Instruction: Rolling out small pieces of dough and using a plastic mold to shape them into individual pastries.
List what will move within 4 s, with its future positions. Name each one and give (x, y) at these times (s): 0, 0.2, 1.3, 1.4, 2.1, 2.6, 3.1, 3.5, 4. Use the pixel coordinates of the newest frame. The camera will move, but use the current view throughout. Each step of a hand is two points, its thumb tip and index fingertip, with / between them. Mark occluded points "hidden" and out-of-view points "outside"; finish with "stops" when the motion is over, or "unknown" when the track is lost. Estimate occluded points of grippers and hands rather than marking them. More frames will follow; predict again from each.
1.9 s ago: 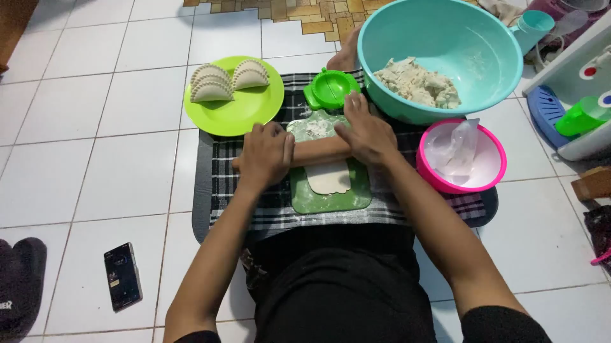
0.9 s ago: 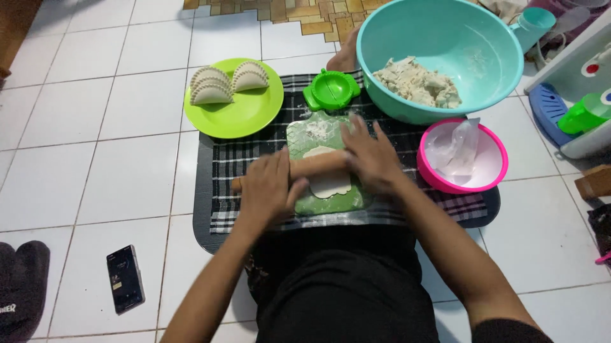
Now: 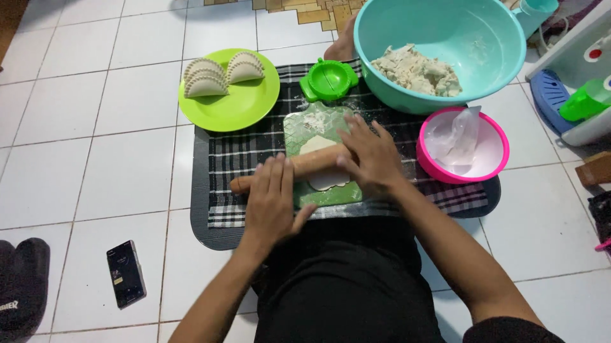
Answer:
wooden rolling pin: (309, 163) (311, 180) (286, 124) stops
flattened piece of dough: (324, 163) (324, 163) (324, 163) (324, 163) (324, 163) (324, 163) (324, 163) (320, 174) (317, 176)
left hand: (319, 204)/(290, 161) (322, 219)/(298, 183) (276, 132)/(289, 139) stops
right hand: (335, 163)/(336, 128) (349, 207)/(347, 162) (315, 154)/(315, 149) (314, 153)/(313, 148) (316, 158)/(313, 145) (315, 159)/(314, 149) (317, 158)/(314, 144) (319, 160)/(313, 145) (315, 160)/(310, 150)

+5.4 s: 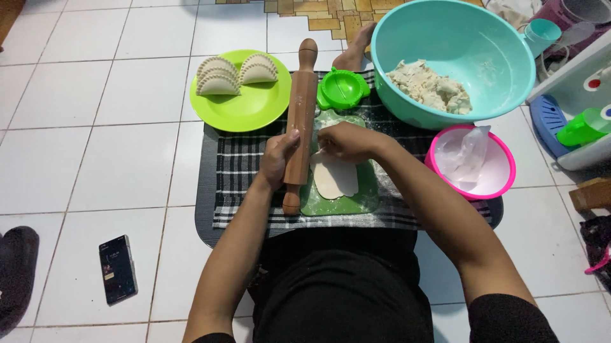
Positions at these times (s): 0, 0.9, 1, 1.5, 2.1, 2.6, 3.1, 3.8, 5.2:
wooden rolling pin: (300, 127) (291, 122) (287, 120) (281, 118) (324, 149) (330, 179) (326, 151) (326, 163) (322, 149)
flattened piece of dough: (334, 175) (352, 190) (351, 184) (337, 168) (365, 169) stops
left hand: (294, 132)/(302, 143) (285, 125)/(299, 133) (280, 125)/(296, 132) (271, 123)/(292, 131) (318, 167)/(313, 141) (337, 202)/(312, 161) (314, 144)/(305, 128) (319, 164)/(308, 126) (324, 149)/(292, 121)
right hand: (326, 151)/(321, 149) (355, 175)/(344, 176) (355, 164)/(348, 166) (356, 162)/(355, 157) (348, 122)/(352, 112) (368, 174)/(372, 149) (358, 113)/(363, 97) (355, 145)/(360, 117) (363, 112)/(366, 95)

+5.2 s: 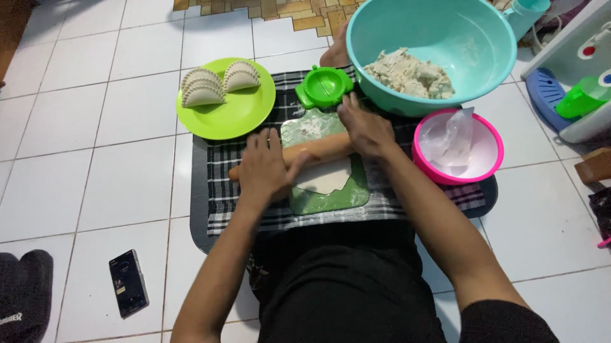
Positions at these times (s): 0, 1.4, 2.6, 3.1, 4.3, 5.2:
wooden rolling pin: (305, 154) (305, 191) (313, 194) (311, 172) (270, 124) (271, 123)
left hand: (306, 154)/(273, 129) (297, 213)/(278, 180) (303, 212)/(283, 184) (297, 197)/(281, 189) (265, 139)/(279, 150) (267, 139)/(281, 150)
right hand: (341, 114)/(345, 96) (340, 229)/(336, 180) (350, 193)/(351, 156) (356, 171)/(364, 142) (306, 166)/(304, 153) (326, 161)/(320, 160)

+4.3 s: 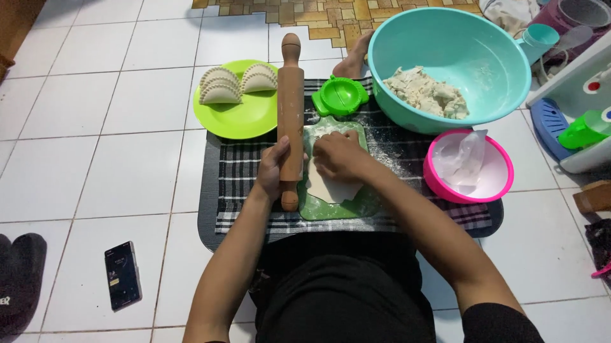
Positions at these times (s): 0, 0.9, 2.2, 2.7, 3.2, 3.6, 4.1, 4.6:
wooden rolling pin: (290, 123) (292, 122) (294, 124) (294, 124) (290, 123) (277, 120) (321, 158) (324, 161)
flattened piece of dough: (333, 179) (339, 181) (335, 180) (334, 184) (348, 183) (333, 172) (343, 175) (343, 175)
left hand: (284, 137)/(296, 150) (286, 137)/(298, 150) (288, 140)/(300, 153) (289, 139)/(299, 154) (282, 138)/(297, 146) (272, 134)/(289, 140) (307, 175)/(297, 159) (322, 169)/(300, 144)
right hand: (319, 168)/(318, 155) (342, 165)/(336, 164) (353, 160)/(344, 161) (339, 171)/(336, 166) (358, 172)/(351, 172) (346, 167)/(345, 156) (349, 125)/(347, 118) (348, 141)/(357, 128)

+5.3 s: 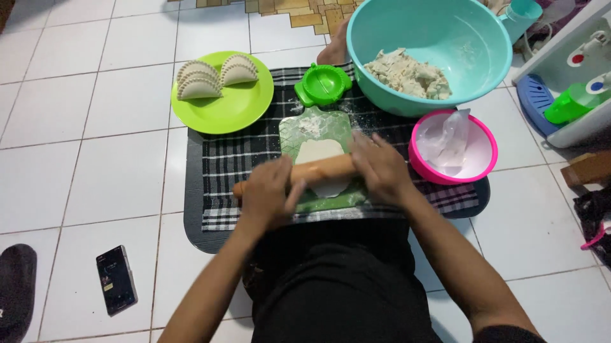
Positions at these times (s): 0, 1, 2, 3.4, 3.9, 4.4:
wooden rolling pin: (313, 172) (319, 186) (318, 192) (318, 193) (307, 146) (316, 173)
left hand: (303, 184)/(290, 159) (321, 215)/(300, 179) (309, 223)/(295, 186) (315, 235)/(289, 194) (292, 142)/(279, 121) (321, 204)/(290, 161)
right hand: (353, 157)/(348, 141) (363, 202)/(368, 153) (348, 220)/(350, 183) (360, 218)/(360, 176) (329, 113)/(333, 90) (357, 162)/(354, 133)

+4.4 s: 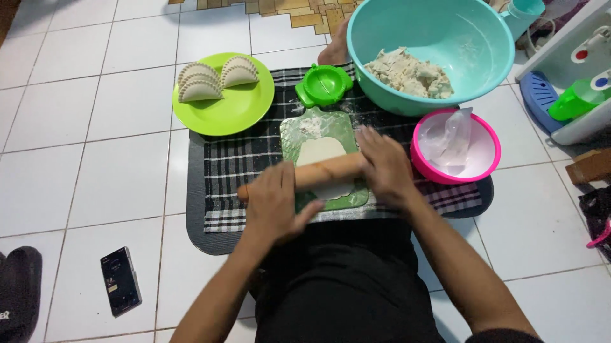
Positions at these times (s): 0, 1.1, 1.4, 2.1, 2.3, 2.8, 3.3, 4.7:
wooden rolling pin: (317, 174) (307, 161) (318, 192) (303, 142) (308, 154) (320, 199) (317, 188) (274, 138)
flattened piece of dough: (324, 162) (324, 162) (324, 162) (324, 162) (324, 162) (324, 162) (324, 162) (311, 170)
left hand: (323, 206)/(291, 163) (298, 166)/(280, 141) (313, 226)/(287, 180) (284, 122)/(267, 106) (295, 158)/(274, 135) (318, 242)/(289, 206) (314, 208)/(297, 190) (276, 145)/(276, 160)
right hand: (358, 162)/(355, 133) (333, 150)/(341, 141) (348, 227)/(352, 183) (317, 87)/(321, 69) (331, 117)/(336, 101) (361, 230)/(365, 194) (355, 163)/(361, 141) (317, 149)/(323, 143)

